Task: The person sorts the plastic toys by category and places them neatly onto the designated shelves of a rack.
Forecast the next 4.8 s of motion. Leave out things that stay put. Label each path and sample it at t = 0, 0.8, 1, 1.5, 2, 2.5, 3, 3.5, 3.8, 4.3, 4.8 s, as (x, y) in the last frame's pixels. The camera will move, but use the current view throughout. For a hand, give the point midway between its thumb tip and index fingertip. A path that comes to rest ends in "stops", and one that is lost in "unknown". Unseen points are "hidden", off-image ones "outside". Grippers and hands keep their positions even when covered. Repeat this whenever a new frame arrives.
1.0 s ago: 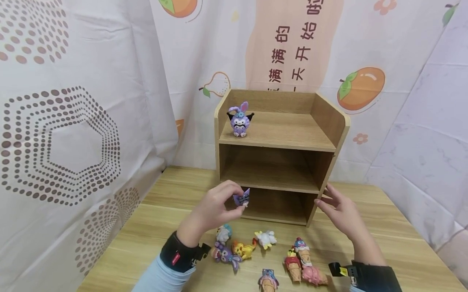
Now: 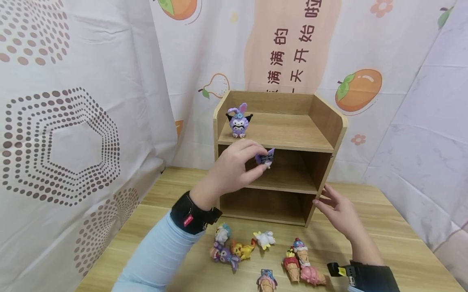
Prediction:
small purple figurine with black bow: (265, 159) (269, 138) (269, 136) (270, 136) (270, 136) (272, 134) stops
left hand: (272, 161) (274, 138) (274, 137) (273, 137) (275, 137) (277, 134) (278, 131) (278, 131) (279, 129) (281, 126) (265, 156)

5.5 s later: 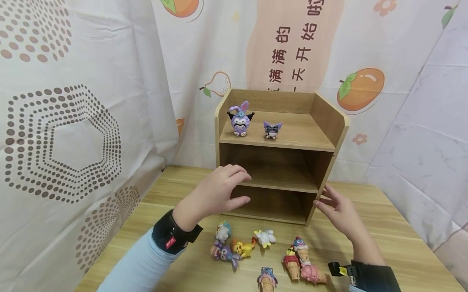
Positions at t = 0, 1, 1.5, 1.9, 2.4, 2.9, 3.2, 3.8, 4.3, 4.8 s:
purple rabbit figurine with cake: (225, 253) (225, 253) (225, 253) (225, 253) (229, 255) (230, 256) (230, 258) (231, 249) (234, 237) (242, 224)
left hand: (254, 192) (240, 235) (233, 253) (228, 259) (229, 258) (231, 258) (231, 260) (236, 253) (242, 244) (250, 230)

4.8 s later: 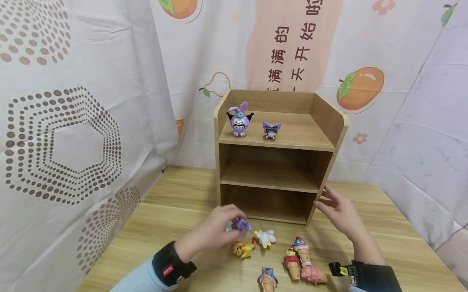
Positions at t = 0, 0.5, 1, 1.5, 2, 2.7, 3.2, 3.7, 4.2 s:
purple rabbit figurine with cake: (241, 225) (253, 214) (272, 199) (282, 181) (292, 163) (300, 138) (305, 129) (308, 119) (308, 120)
left hand: (250, 230) (262, 218) (280, 202) (290, 184) (300, 163) (310, 137) (314, 127) (314, 118) (314, 118)

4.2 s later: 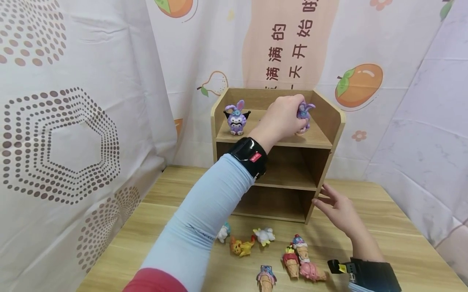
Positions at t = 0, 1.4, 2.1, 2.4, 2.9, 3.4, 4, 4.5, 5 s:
left hand: (311, 115) (313, 115) (309, 104) (294, 108) (258, 120) (227, 135) (212, 152) (216, 163) (220, 170)
right hand: (322, 192) (321, 192) (327, 188) (334, 182) (338, 178) (336, 179) (323, 188) (315, 196) (313, 200)

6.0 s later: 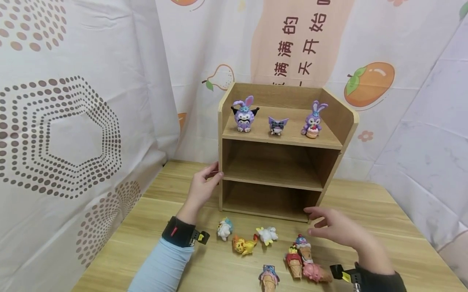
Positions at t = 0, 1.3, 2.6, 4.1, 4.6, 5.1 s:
ice cream cone toy with blue and red top: (303, 247) (302, 246) (303, 244) (301, 212) (303, 203) (304, 197)
right hand: (310, 225) (306, 241) (305, 245) (303, 212) (308, 203) (309, 197)

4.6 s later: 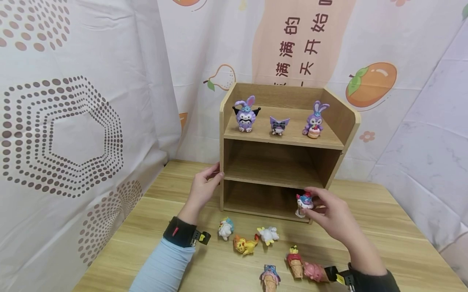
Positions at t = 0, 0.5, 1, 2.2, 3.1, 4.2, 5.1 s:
ice cream cone toy with blue and red top: (304, 204) (305, 198) (293, 191) (261, 167) (243, 161) (236, 161) (237, 160)
right hand: (310, 203) (311, 197) (298, 189) (264, 164) (246, 157) (237, 158) (239, 158)

